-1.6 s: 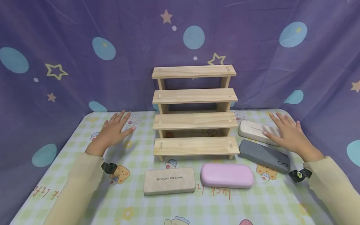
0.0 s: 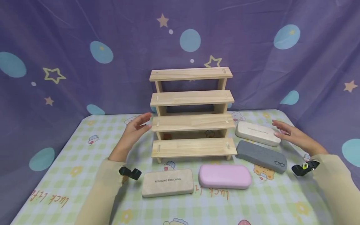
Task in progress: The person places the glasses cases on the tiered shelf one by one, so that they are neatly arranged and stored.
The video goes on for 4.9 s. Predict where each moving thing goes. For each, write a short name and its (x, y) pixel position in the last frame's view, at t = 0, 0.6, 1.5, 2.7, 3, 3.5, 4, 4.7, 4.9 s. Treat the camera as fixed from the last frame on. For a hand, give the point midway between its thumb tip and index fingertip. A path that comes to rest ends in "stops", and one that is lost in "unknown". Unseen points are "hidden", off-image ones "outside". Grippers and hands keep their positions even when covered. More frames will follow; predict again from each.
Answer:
white glasses case: (258, 133) (258, 133) (258, 133) (259, 133) (260, 132) (268, 121) (273, 106) (265, 82) (257, 77)
right hand: (269, 127) (268, 130) (266, 134) (264, 135) (265, 134) (274, 124) (280, 109) (273, 85) (265, 79)

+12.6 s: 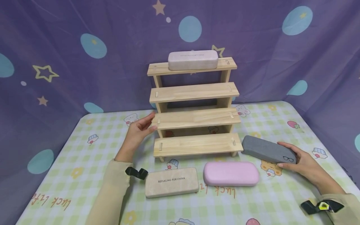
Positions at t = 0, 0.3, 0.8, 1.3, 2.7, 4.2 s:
gray glasses case: (269, 151) (269, 151) (271, 153) (274, 151) (269, 118) (210, 89)
right hand: (273, 152) (274, 153) (275, 153) (279, 151) (277, 117) (216, 85)

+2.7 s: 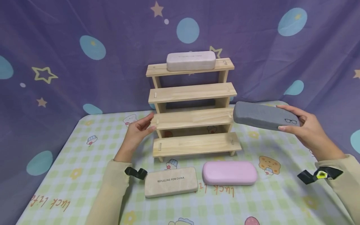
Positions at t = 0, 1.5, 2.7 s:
gray glasses case: (266, 117) (208, 89) (190, 88)
right hand: (274, 116) (214, 85) (195, 83)

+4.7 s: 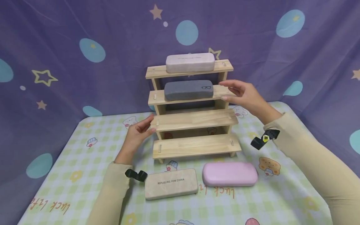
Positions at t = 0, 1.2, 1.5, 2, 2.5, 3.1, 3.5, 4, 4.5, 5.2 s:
pink glasses case: (230, 174) (230, 174) (230, 174) (230, 174) (230, 174) (229, 174) (228, 174) (229, 174) (230, 174) (233, 156)
right hand: (217, 91) (238, 152) (238, 157) (233, 163) (232, 170) (231, 173) (231, 174) (232, 173) (233, 172) (236, 155)

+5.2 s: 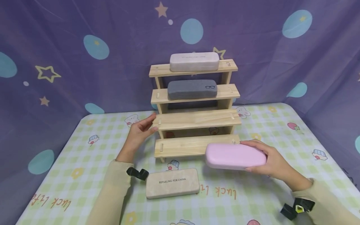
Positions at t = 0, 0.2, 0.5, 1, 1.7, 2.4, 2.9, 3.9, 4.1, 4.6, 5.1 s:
pink glasses case: (236, 157) (233, 150) (227, 139) (216, 125) (200, 118) (196, 116) stops
right hand: (239, 156) (237, 148) (231, 137) (219, 122) (203, 114) (199, 113) (198, 112) (221, 122) (219, 133) (203, 163) (192, 174)

